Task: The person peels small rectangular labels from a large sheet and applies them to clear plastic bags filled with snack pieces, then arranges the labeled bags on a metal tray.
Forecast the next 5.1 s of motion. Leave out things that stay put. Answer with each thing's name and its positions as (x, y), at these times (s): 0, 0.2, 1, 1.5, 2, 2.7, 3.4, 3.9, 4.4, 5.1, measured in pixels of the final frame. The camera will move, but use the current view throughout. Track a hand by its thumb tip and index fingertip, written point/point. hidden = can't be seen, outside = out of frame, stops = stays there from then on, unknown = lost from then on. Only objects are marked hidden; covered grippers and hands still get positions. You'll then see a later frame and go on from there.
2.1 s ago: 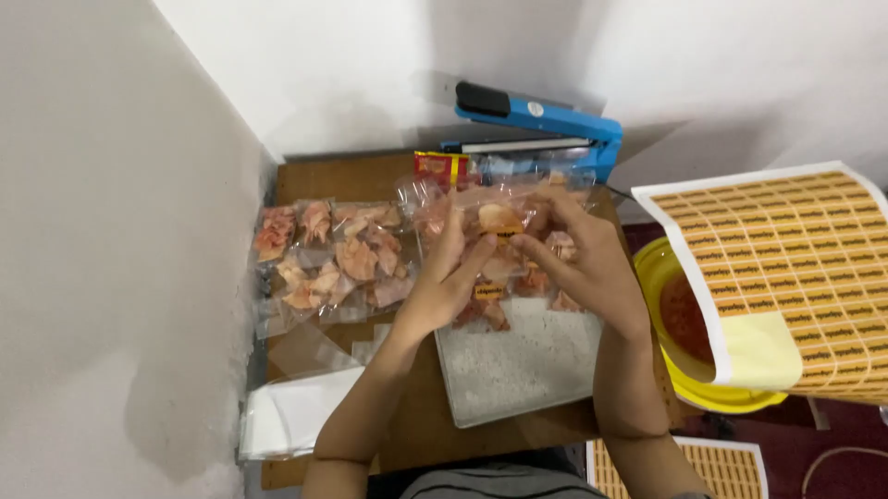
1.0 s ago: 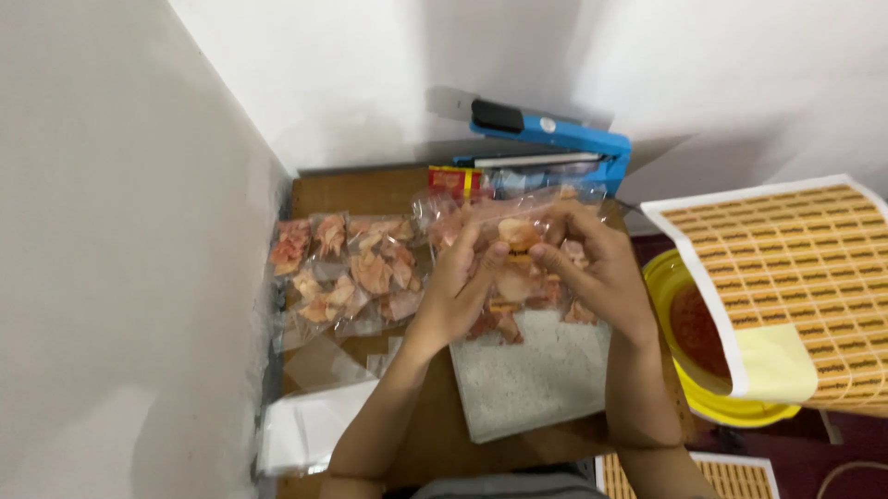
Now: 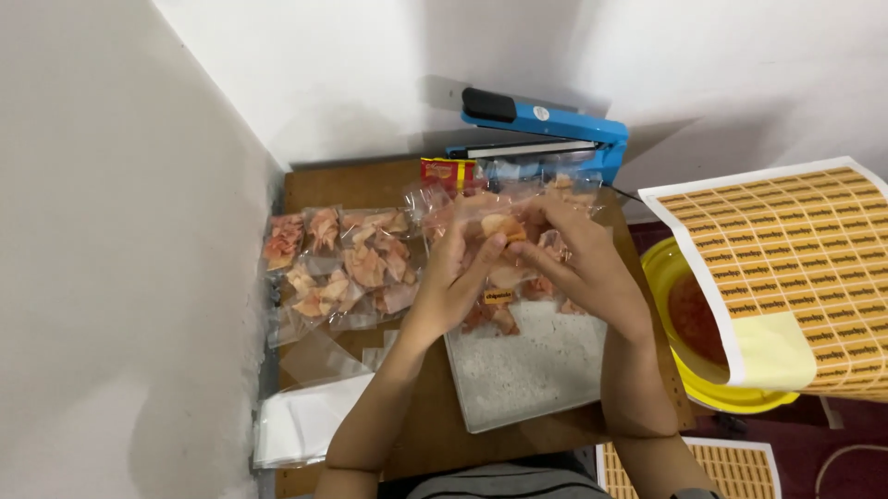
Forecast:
clear snack bag with orange label: (506, 243) (515, 259) (555, 325) (525, 320) (553, 313) (546, 298) (543, 300) (542, 309) (539, 305) (535, 300)
left hand: (501, 240)/(501, 199) (513, 255)/(518, 211) (554, 330)/(563, 279) (512, 328)/(504, 281) (550, 321)/(538, 287) (545, 315)/(543, 301) (534, 311)/(542, 295) (506, 299)/(520, 284) (407, 313)/(415, 294) (498, 330)/(495, 299)
right hand: (506, 249)/(513, 220) (520, 268)/(527, 235) (562, 332)/(578, 318) (534, 328)/(538, 310) (557, 317)/(566, 301) (555, 299)/(561, 265) (564, 291)/(577, 251) (547, 287)/(547, 245) (459, 318)/(440, 292) (541, 337)/(534, 300)

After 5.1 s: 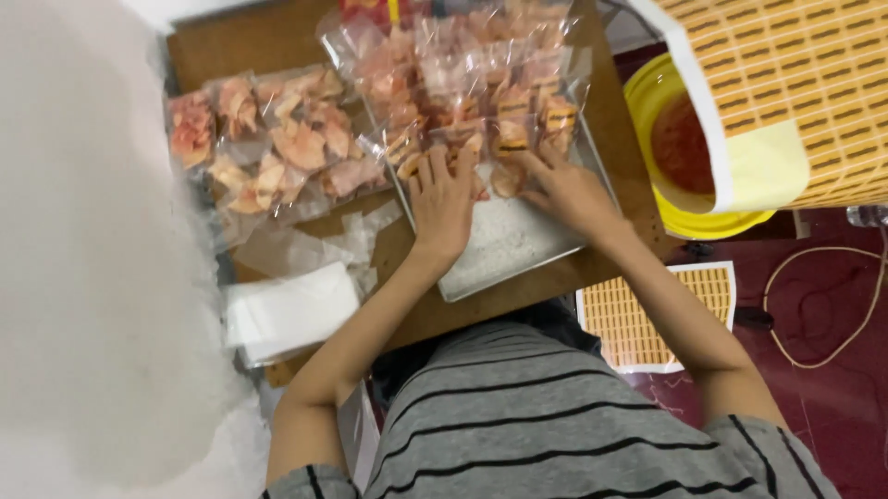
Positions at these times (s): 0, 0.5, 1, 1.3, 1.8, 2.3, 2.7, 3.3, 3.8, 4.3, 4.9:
clear snack bag with orange label: (511, 155) (504, 124) (505, 123) (504, 123) (505, 123) (505, 123) (509, 122) (510, 117) (508, 120) (510, 144) (505, 137)
left hand: (473, 196)/(465, 161) (467, 177)/(465, 147) (461, 155)/(461, 145) (462, 162)/(459, 144) (457, 156)/(463, 150) (470, 155)/(471, 161) (471, 167)/(476, 162) (481, 174)/(478, 162) (479, 173)/(482, 168) stops
right hand: (521, 196)/(510, 156) (510, 160)/(499, 142) (512, 158)/(496, 139) (512, 156)/(501, 143) (506, 167)/(493, 141) (503, 168)/(492, 136) (508, 168)/(494, 140) (506, 157)/(495, 142) (508, 150)/(492, 143) (516, 151)/(507, 140) (504, 182)/(497, 149)

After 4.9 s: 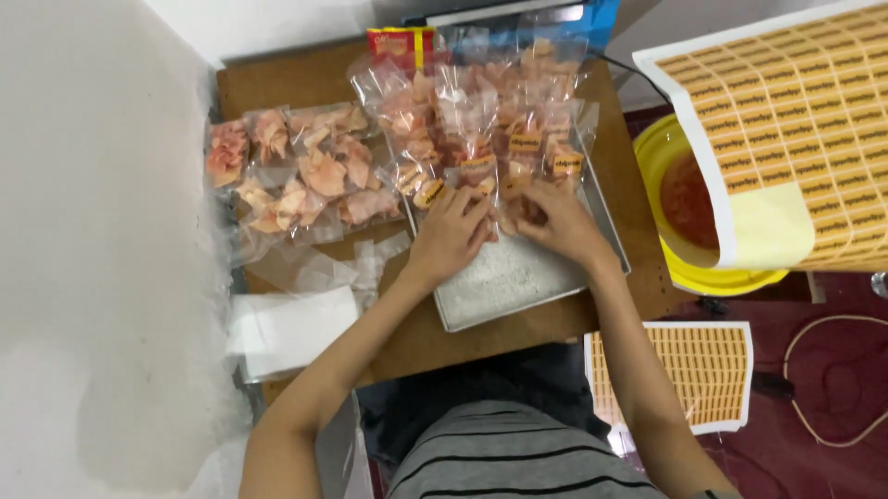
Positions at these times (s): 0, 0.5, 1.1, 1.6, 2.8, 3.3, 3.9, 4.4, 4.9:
clear bag of reddish snack pieces: (226, 151) (226, 151) (226, 151) (226, 151) (226, 151) (226, 151) (226, 151) (221, 129) (253, 134)
left hand: (487, 221)/(487, 217) (496, 234)/(491, 217) (501, 237)/(501, 219) (496, 213)/(498, 203) (481, 209)/(489, 201) (333, 204)/(335, 195) (248, 189)/(214, 162) (261, 165)/(228, 144) (271, 167)/(243, 154)
right hand: (512, 229)/(508, 199) (518, 228)/(505, 199) (522, 227)/(507, 196) (532, 213)/(517, 187) (512, 204)/(511, 192) (417, 213)/(409, 210) (295, 189)/(281, 167) (211, 137)/(201, 120) (225, 146)/(246, 129)

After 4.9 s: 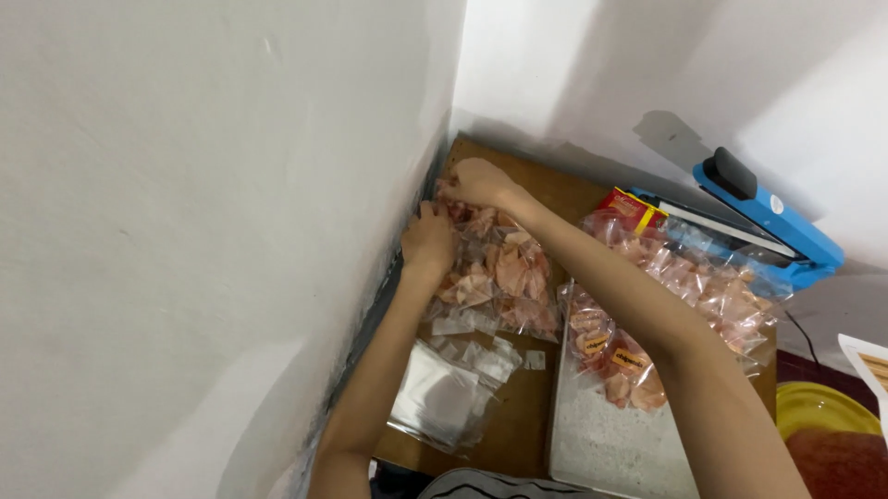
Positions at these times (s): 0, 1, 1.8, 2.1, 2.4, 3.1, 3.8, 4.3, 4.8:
clear bag of reddish snack pieces: (451, 198) (508, 285) (542, 340) (504, 365) stops
large partly peeled sheet of orange labels: (870, 366) (870, 366) (870, 366) (870, 366) (870, 366) outside outside outside outside
left hand: (455, 234)/(438, 211) (479, 297)/(464, 281) (574, 381)/(578, 337) outside/(800, 472) (828, 498)/(814, 462) outside/(828, 496) outside outside outside
right hand: (437, 202)/(452, 194) (524, 293)/(517, 281) (597, 417)/(603, 408) outside outside outside outside outside outside

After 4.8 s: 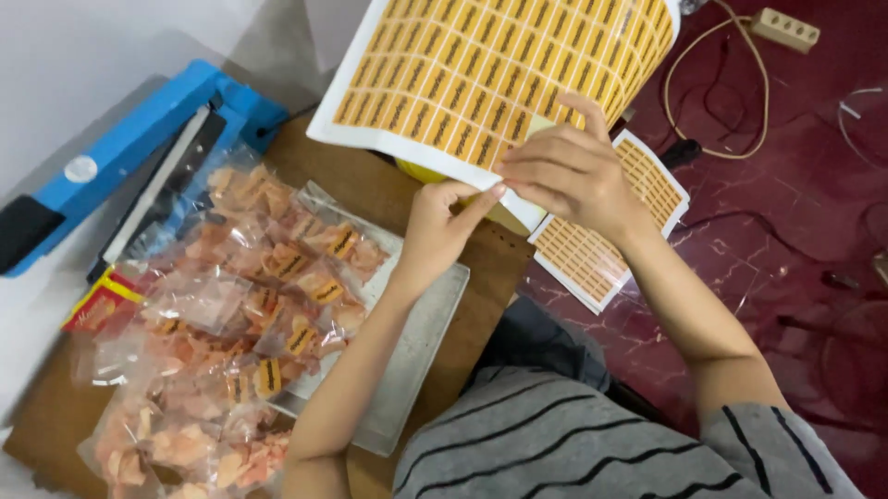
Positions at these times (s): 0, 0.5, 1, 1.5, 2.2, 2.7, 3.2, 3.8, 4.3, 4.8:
large partly peeled sheet of orange labels: (497, 76) (492, 77) (573, 148) (740, 326) (831, 345) (715, 311) (710, 375) outside outside outside
left hand: (503, 190)/(493, 224) (506, 185)/(504, 216) (616, 239)/(628, 214) (713, 353)/(654, 361) (809, 311)/(777, 315) (659, 286)/(633, 303) (658, 292)/(623, 320) (574, 493)/outside (500, 498)/outside outside/(577, 464)
right hand: (501, 187)/(499, 178) (505, 176)/(504, 173) (621, 242)/(637, 222) (729, 355)/(731, 350) (799, 306)/(793, 304) (678, 286)/(679, 284) (660, 310)/(669, 293) (577, 475)/(579, 474) (533, 496)/outside (572, 420)/(572, 387)

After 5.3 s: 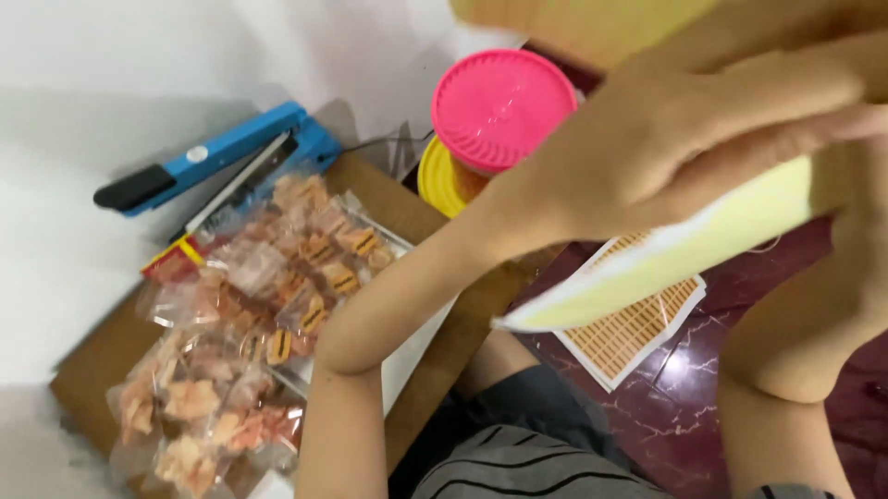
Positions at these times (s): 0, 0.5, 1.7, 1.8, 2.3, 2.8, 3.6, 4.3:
large partly peeled sheet of orange labels: (680, 236) (503, 18) (511, 64) (508, 56) (522, 43) (516, 40) (502, 57) (507, 68)
small rectangular orange label: hidden hidden hidden hidden (462, 127) (462, 124) (466, 124) (472, 111)
left hand: (839, 130)/(884, 94) (488, 115)/(488, 92) (464, 150)/(462, 159) (460, 151)/(462, 158) (459, 152)/(452, 148) (456, 140)/(452, 140) (450, 146)/(463, 154) (451, 127)/(460, 140)
right hand: (828, 130)/(878, 78) (502, 101)/(489, 91) (469, 146)/(465, 144) (468, 144)/(463, 140) (462, 142)/(453, 131) (460, 129)/(458, 127) (462, 133)/(461, 131) (471, 115)/(467, 111)

